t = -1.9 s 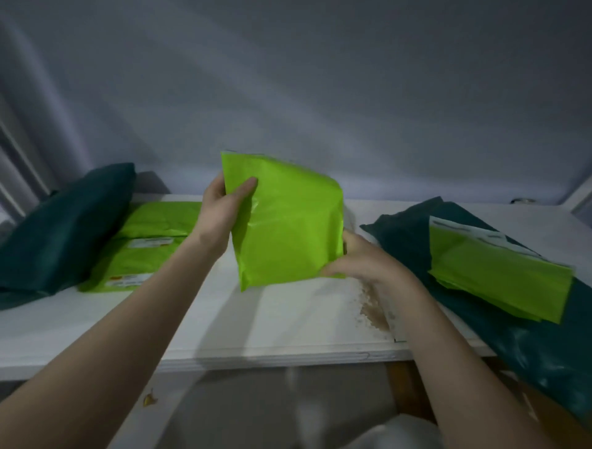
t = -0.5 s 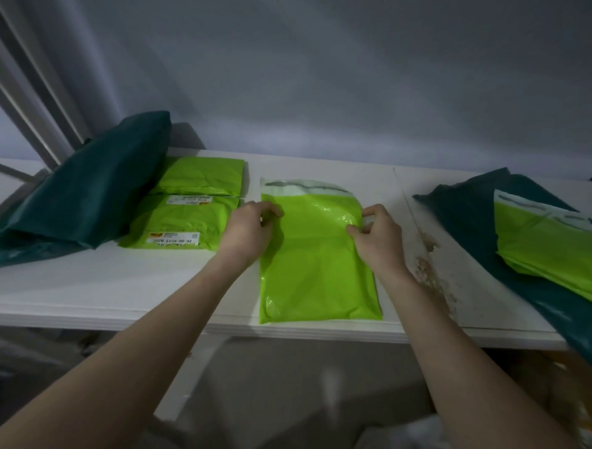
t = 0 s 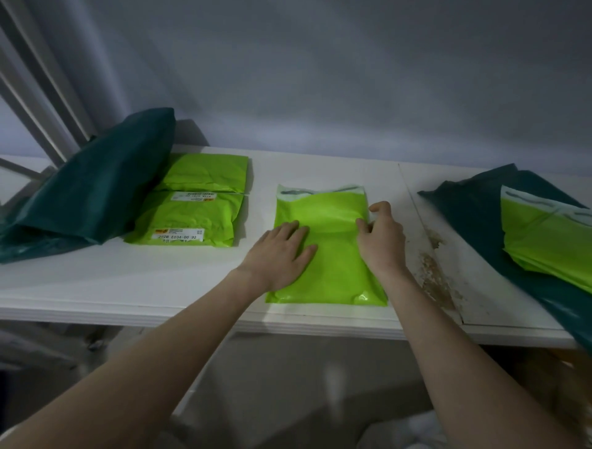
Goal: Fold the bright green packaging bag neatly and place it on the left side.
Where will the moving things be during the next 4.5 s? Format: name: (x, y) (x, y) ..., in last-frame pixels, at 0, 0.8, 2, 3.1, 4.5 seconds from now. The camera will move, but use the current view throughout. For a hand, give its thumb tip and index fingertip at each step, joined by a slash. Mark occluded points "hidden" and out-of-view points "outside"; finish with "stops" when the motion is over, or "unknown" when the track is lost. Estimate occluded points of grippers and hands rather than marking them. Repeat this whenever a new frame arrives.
bright green packaging bag: (325, 246) (316, 238) (317, 241) (322, 251) (327, 244)
left hand: (313, 245)/(305, 223) (315, 246)/(308, 238) (313, 228)/(313, 207) (283, 220)/(267, 200) (297, 221)/(292, 209)
right hand: (361, 220)/(370, 212) (316, 246)/(323, 230) (317, 226)/(317, 208) (365, 230)/(378, 206) (350, 229)/(354, 219)

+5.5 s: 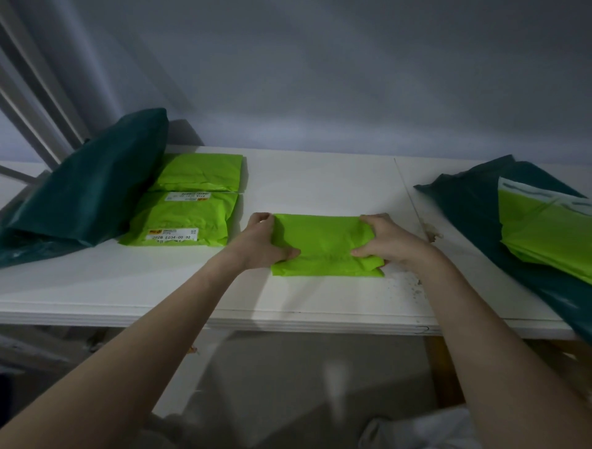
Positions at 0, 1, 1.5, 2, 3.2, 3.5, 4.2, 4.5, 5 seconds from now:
bright green packaging bag: (326, 244) (323, 242) (322, 243) (325, 230) (321, 208) (322, 209) (318, 208) (313, 211) (304, 200)
left hand: (299, 250)/(272, 215) (310, 245)/(311, 218) (314, 241)/(291, 205) (295, 233)/(294, 208) (296, 257)/(287, 245) (301, 249)/(292, 231) (300, 246)/(295, 232) (297, 236)/(289, 237) (267, 167)/(273, 167)
right hand: (346, 254)/(347, 231) (316, 236)/(315, 221) (318, 234)/(339, 206) (329, 218)/(334, 217) (299, 250)/(299, 229) (299, 247)/(304, 218) (348, 238)/(358, 226) (358, 230)/(359, 220) (342, 177)/(346, 181)

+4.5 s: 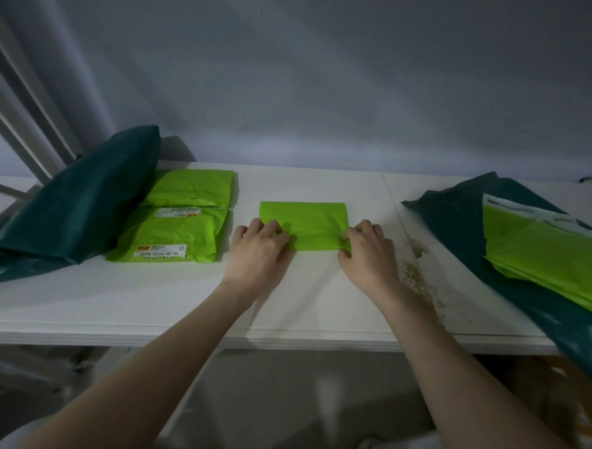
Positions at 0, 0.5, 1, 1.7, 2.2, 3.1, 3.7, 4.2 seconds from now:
bright green packaging bag: (303, 226) (294, 215) (280, 210) (227, 216) (201, 214) (196, 219) (171, 222) (171, 222)
left hand: (286, 252)/(278, 253) (254, 185)/(261, 185) (224, 178)/(211, 173) (154, 190)/(158, 174) (163, 215)/(160, 190) (187, 216)/(170, 183) (347, 196)/(341, 148) (508, 251)/(489, 216)
right hand: (346, 246)/(347, 235) (328, 195)/(332, 199) (316, 207)/(324, 201) (239, 199)/(255, 174) (191, 220)/(218, 195) (198, 222)/(207, 194) (406, 184)/(410, 150) outside

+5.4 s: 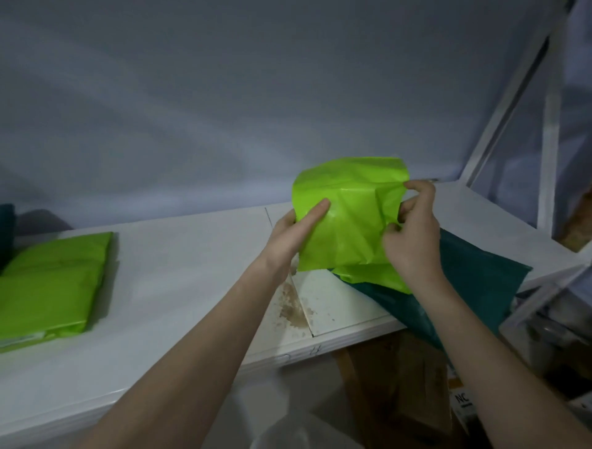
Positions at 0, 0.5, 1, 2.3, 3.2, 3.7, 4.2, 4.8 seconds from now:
bright green packaging bag: (350, 215) (201, 250) (166, 292) (188, 310) (194, 315) (189, 312) (197, 294) (198, 279)
left hand: (327, 204)/(328, 207) (179, 233)/(182, 227) (130, 260)/(130, 251) (171, 300)/(168, 280) (172, 272)/(166, 245) (145, 300)/(139, 282) (143, 285)/(148, 272) (144, 273)/(151, 274)
right hand: (398, 229)/(401, 188) (242, 222)/(244, 221) (196, 254)/(191, 248) (183, 300)/(198, 271) (197, 269)/(210, 236) (225, 288)/(239, 267) (232, 279)/(236, 272) (243, 254)/(232, 259)

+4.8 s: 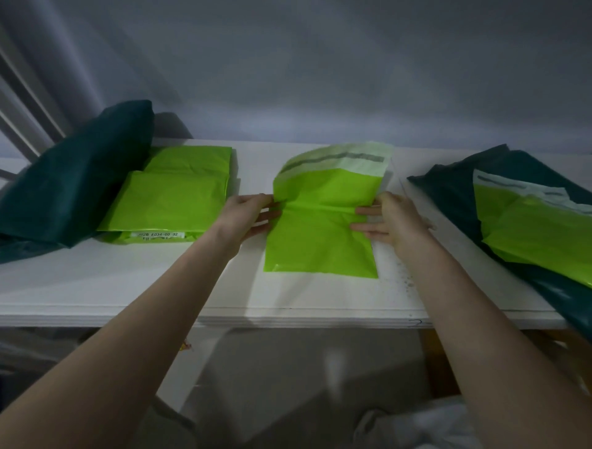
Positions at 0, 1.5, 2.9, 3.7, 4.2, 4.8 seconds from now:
bright green packaging bag: (324, 215) (322, 240) (319, 241) (317, 236) (322, 232) (321, 215)
left hand: (272, 196)/(281, 199) (290, 229)/(280, 215) (301, 237)/(296, 208) (302, 223)/(289, 195) (273, 225)/(284, 212) (279, 248)/(280, 230)
right hand: (376, 198)/(361, 201) (354, 244)/(348, 226) (310, 233)/(314, 209) (311, 230)/(320, 199) (304, 230)/(309, 212) (285, 249)/(286, 222)

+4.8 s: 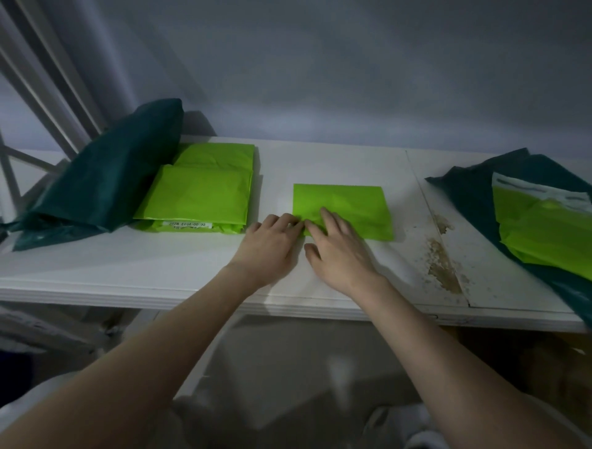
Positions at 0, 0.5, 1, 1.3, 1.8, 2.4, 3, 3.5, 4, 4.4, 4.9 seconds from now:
bright green packaging bag: (341, 211) (341, 210) (341, 209) (339, 209) (334, 209) (314, 183) (268, 155) (226, 146) (217, 156) (211, 152) (211, 152)
left hand: (302, 241)/(301, 225) (314, 241)/(312, 213) (314, 240)/(303, 230) (307, 244)/(296, 245) (315, 233)/(303, 221) (289, 188)/(282, 172) (218, 147)/(223, 129) (167, 143)/(176, 122) (208, 165)/(206, 151) (242, 134)/(236, 99) (425, 162)/(420, 133)
right hand: (306, 243)/(306, 217) (314, 243)/(317, 223) (345, 240)/(352, 230) (374, 242)/(383, 237) (367, 231)/(374, 222) (344, 201)/(367, 177) (285, 168)/(293, 143) (239, 148)/(248, 130) (232, 151)/(239, 137) (297, 120)/(302, 102) (548, 160)/(547, 146)

